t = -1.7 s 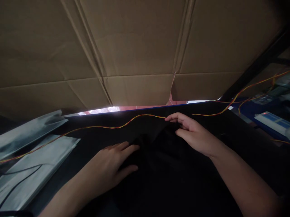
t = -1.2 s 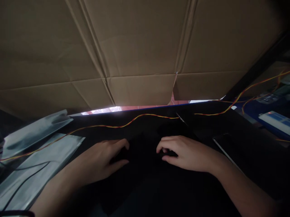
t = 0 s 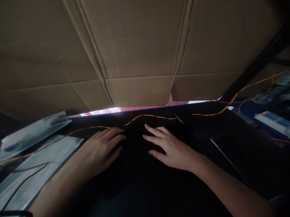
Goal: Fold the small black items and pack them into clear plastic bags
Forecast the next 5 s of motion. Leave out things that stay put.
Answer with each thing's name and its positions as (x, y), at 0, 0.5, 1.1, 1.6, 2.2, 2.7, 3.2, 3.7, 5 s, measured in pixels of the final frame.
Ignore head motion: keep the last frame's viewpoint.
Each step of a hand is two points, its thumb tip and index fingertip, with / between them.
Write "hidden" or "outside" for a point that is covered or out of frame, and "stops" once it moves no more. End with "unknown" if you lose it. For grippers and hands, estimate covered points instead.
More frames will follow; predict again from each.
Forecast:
small black fabric garment: (136, 160) (140, 166) (143, 164) (146, 168) (141, 169) (142, 173) (145, 176) (144, 163) (151, 161)
left hand: (120, 146)/(127, 140) (114, 197)/(134, 144) (120, 186)/(138, 165) (115, 195)/(131, 159) (122, 146)/(126, 135) (110, 148)/(114, 147) unknown
right hand: (151, 152)/(142, 137) (164, 208)/(142, 154) (161, 136)/(157, 139) (171, 130)/(168, 131) (160, 142)/(154, 141) (164, 138)/(157, 140) outside/(179, 203) (177, 156)/(178, 156) (172, 138)/(181, 143)

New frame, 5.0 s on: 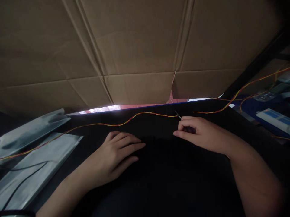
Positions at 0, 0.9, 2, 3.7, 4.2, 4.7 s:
small black fabric garment: (152, 158) (148, 163) (143, 159) (136, 164) stops
frosted zip bag with barcode label: (36, 169) (36, 169) (36, 169) (36, 169) (36, 169) (69, 172)
left hand: (134, 155)/(146, 146) (140, 163)/(150, 154) (133, 154)/(141, 148) (134, 151)/(131, 153) unknown
right hand: (173, 135)/(182, 140) (158, 143)/(154, 134) (157, 158)/(162, 160) (146, 161)/(146, 159) (149, 143)/(158, 150) (147, 148)/(150, 153)

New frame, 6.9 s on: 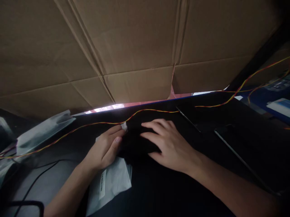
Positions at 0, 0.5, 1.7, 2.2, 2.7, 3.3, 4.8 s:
small black fabric garment: (138, 151) (139, 156) (141, 160) (140, 160) (135, 162) (128, 169) (126, 178)
frosted zip bag with barcode label: (109, 175) (112, 165) (122, 159) (120, 160) (124, 161) (127, 163) (126, 180)
left hand: (122, 136)/(125, 144) (125, 136)/(126, 148) (135, 184)/(143, 129) (137, 179)/(140, 128) (132, 190)/(137, 128) (134, 194)/(140, 131) (140, 176)/(148, 137)
right hand: (149, 147)/(140, 134) (142, 158)/(129, 155) (134, 174)/(133, 168) (145, 154)/(141, 152) (137, 156)/(136, 151) (134, 186)/(131, 176) unknown

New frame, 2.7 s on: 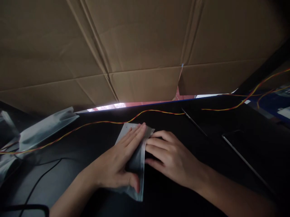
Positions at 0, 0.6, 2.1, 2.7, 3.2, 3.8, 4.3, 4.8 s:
small black fabric garment: (143, 166) (133, 172) (135, 184) (128, 182) (131, 182) (132, 191) (135, 196) (143, 190)
frosted zip bag with barcode label: (129, 163) (131, 166) (132, 184) (129, 180) (132, 181) (133, 187) (136, 188) (144, 182)
left hand: (140, 197)/(145, 130) (140, 199)/(148, 133) (149, 182)/(156, 140) (139, 156)/(141, 129) (141, 155)/(141, 124) (134, 142)/(137, 125) (137, 150)/(139, 144) (135, 137)/(132, 145)
right hand: (144, 159)/(143, 154) (141, 191)/(137, 180) unknown

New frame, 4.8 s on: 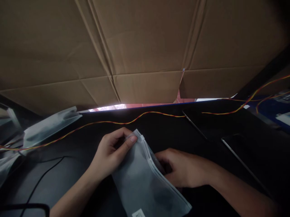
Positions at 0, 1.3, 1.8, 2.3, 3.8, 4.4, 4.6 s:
small black fabric garment: (145, 187) (135, 166) (97, 172) (50, 180) hidden hidden hidden
frosted zip bag with barcode label: (145, 181) (132, 167) (98, 172) (50, 180) hidden hidden hidden
left hand: (137, 137)/(135, 145) (145, 169)/(141, 134) unknown
right hand: (154, 189)/(162, 182) (154, 152)/(163, 161) (160, 139)/(175, 148) (157, 146)/(162, 152) (152, 163)/(150, 134) (154, 165)/(151, 135) (156, 149)/(151, 143)

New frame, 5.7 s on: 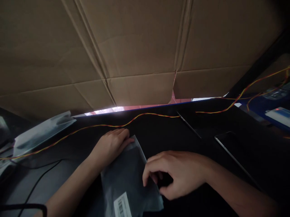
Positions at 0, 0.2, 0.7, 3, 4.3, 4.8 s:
small black fabric garment: (128, 180) (124, 176) (116, 179) (136, 171) hidden hidden
frosted zip bag with barcode label: (128, 180) (124, 176) (115, 175) (137, 170) (112, 177) hidden
left hand: (132, 138)/(125, 143) (129, 134)/(123, 138) (139, 142)/(129, 152) unknown
right hand: (163, 192)/(147, 190) (152, 203)/(139, 190) (137, 192)/(135, 193) (158, 140)/(155, 141) (161, 133)/(160, 134) (152, 153)/(150, 138)

